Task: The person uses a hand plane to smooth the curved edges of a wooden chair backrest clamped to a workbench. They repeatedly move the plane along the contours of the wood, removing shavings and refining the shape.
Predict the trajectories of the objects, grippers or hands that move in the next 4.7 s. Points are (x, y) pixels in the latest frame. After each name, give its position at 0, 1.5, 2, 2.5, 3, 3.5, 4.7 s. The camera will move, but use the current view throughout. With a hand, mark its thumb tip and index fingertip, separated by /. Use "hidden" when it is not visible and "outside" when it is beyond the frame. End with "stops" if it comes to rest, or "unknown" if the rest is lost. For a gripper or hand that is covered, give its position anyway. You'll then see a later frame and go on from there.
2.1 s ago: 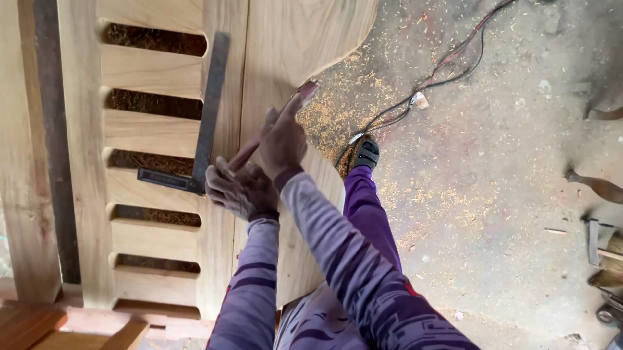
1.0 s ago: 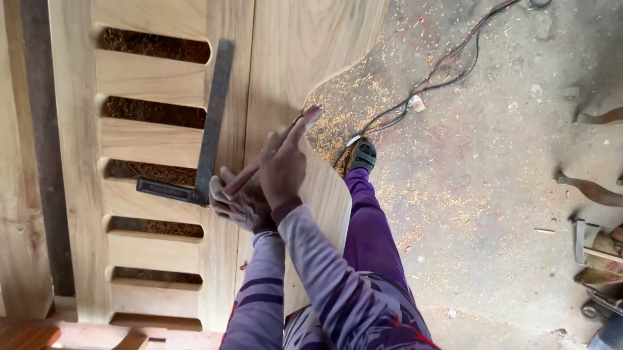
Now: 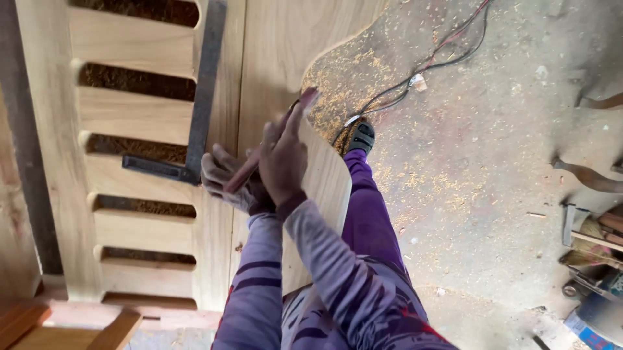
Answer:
reddish-brown sanding stick: (271, 141) (322, 184) (334, 180) (345, 212) (370, 241) (396, 220) (319, 134)
left hand: (248, 148)/(214, 146) (246, 149)/(214, 145) (256, 226)/(238, 219) outside (400, 333)/(398, 327) outside unknown
right hand: (274, 113)/(317, 89) (316, 167)/(335, 136) (321, 168)/(335, 129) (330, 207)/(336, 202) (356, 235)/(367, 241) (392, 211)/(391, 218) (311, 129)/(311, 135)

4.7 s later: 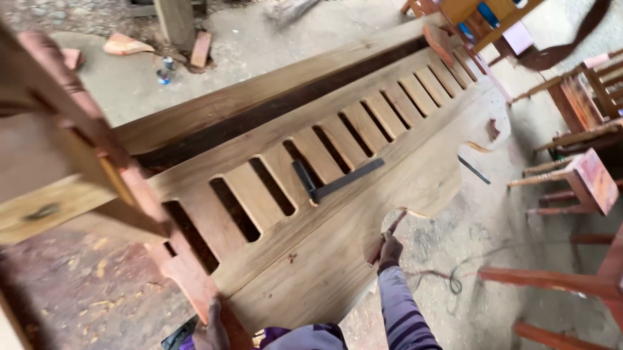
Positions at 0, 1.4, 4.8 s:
wooden bench frame with slatted backrest: hidden (331, 180) (148, 307)
small wooden block with tenons: (10, 329) (10, 329) outside

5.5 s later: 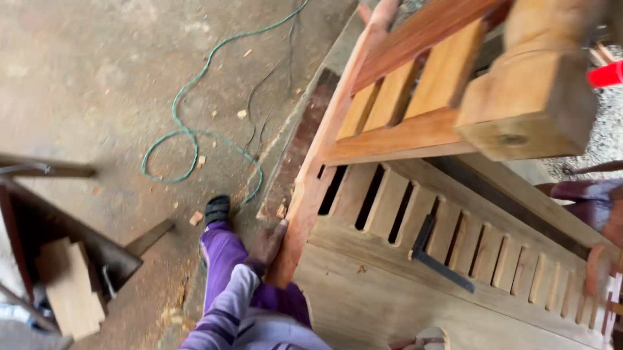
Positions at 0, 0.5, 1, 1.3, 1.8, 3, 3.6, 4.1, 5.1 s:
reddish-brown sanding stick: hidden (399, 341) (377, 338) (374, 341) (370, 343) outside (347, 330) outside (383, 327)
wooden bench frame with slatted backrest: (443, 258) (439, 267) (421, 261) (420, 261) (419, 260) (406, 259) (400, 250) stops
left hand: (284, 223)/(287, 234) (283, 212)/(265, 225) (252, 202)/(238, 216) (246, 206)/(232, 217) (243, 206)/(229, 213) (242, 202)/(225, 200) (321, 332)/(315, 312) (343, 334)/(339, 318) (384, 296)/(374, 298)

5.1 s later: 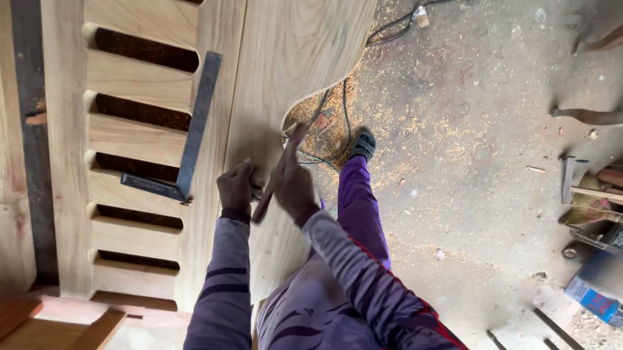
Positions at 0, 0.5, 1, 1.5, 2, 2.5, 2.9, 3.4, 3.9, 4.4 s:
reddish-brown sanding stick: (279, 172) (279, 158) (276, 164) (277, 120) (311, 208) (322, 214) (446, 147) (478, 117) (553, 23) outside
left hand: (248, 162)/(258, 170) (250, 163)/(259, 170) (252, 165)/(262, 175) (250, 165)/(260, 173) (250, 163)/(259, 175) (247, 165)/(255, 175) (237, 169)/(246, 177) (240, 164)/(248, 173) unknown
right hand: (277, 172)/(294, 144) (282, 142)/(289, 135) (278, 148)/(297, 129) (285, 116)/(293, 116) (307, 204)/(314, 177) (321, 211)/(327, 175) (443, 143)/(447, 123) (486, 105)/(498, 85) (566, 15)/(573, 10) outside

